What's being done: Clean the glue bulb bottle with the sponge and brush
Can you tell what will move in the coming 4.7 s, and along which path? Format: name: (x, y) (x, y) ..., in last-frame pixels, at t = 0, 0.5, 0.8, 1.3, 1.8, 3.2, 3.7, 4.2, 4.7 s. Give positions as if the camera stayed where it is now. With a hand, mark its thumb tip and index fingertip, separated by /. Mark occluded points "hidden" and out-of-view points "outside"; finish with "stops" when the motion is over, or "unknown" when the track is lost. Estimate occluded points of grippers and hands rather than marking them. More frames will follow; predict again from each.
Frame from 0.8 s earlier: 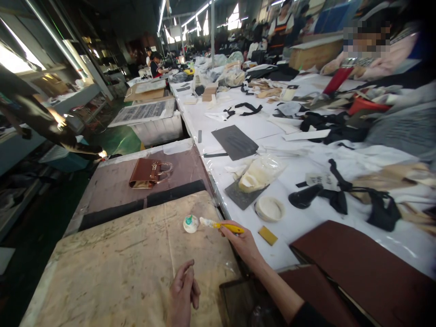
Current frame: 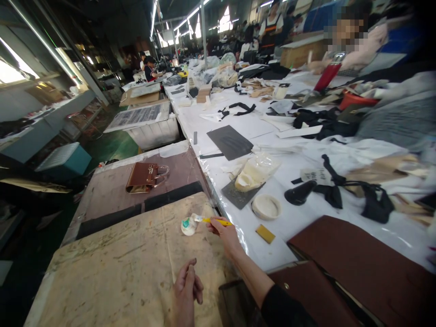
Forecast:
yellow-handled glue brush: (212, 221) (220, 235) (197, 243) (218, 241) (210, 238) (289, 275) (268, 250) (267, 249) (270, 246)
left hand: (192, 264)/(195, 260) (176, 243)/(172, 234) (169, 233)/(168, 226) (168, 244)/(165, 238) (186, 255)/(184, 250) (223, 256)/(221, 255) (239, 263)/(239, 270) (252, 280)/(258, 261) outside/(281, 286)
right hand: (213, 217)/(213, 218) (216, 234)/(217, 235) (193, 244)/(195, 243) (215, 238)/(216, 242) (208, 235)/(210, 239) (310, 274)/(296, 273) (292, 262)/(272, 250) (285, 250)/(269, 237) (292, 249)/(274, 233)

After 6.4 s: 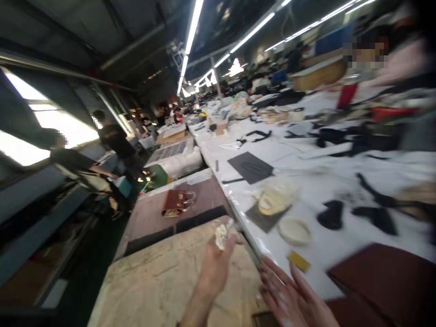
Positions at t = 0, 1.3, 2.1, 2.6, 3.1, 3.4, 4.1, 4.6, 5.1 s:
yellow-handled glue brush: (221, 236) (227, 243) (236, 262) (246, 260) (229, 237) (234, 249) (240, 253) (261, 267) (256, 267)
left hand: (232, 239)/(235, 228) (227, 233)/(231, 220) (232, 246)/(238, 232) (240, 244)/(248, 228) (228, 231)/(234, 218) (234, 244)/(243, 229) (240, 245)/(249, 229) (264, 249)/(272, 235) (256, 250)/(262, 237)

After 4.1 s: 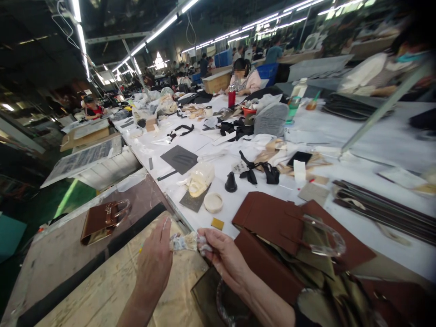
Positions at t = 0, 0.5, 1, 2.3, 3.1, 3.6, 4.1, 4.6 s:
yellow-handled glue brush: (172, 243) (188, 247) (186, 248) (179, 181) (191, 191) (188, 193) stops
black bulb-shaped tool: (231, 183) (231, 183) (231, 183) (231, 183) (231, 183) (231, 183) (231, 183) (202, 175)
left hand: (164, 239)/(170, 220) (180, 234)/(186, 218) (177, 237)/(182, 222) (192, 181)/(190, 177) (200, 198)/(201, 188) (200, 226)/(195, 221) (197, 235)/(194, 232) (186, 196)/(182, 194)
right hand: (206, 235)/(204, 234) (205, 237)/(205, 218) (204, 238)/(204, 219) (243, 221)/(239, 221) (231, 207)/(232, 199) (236, 186)/(237, 176) (230, 174)/(230, 174) (202, 164)/(203, 162)

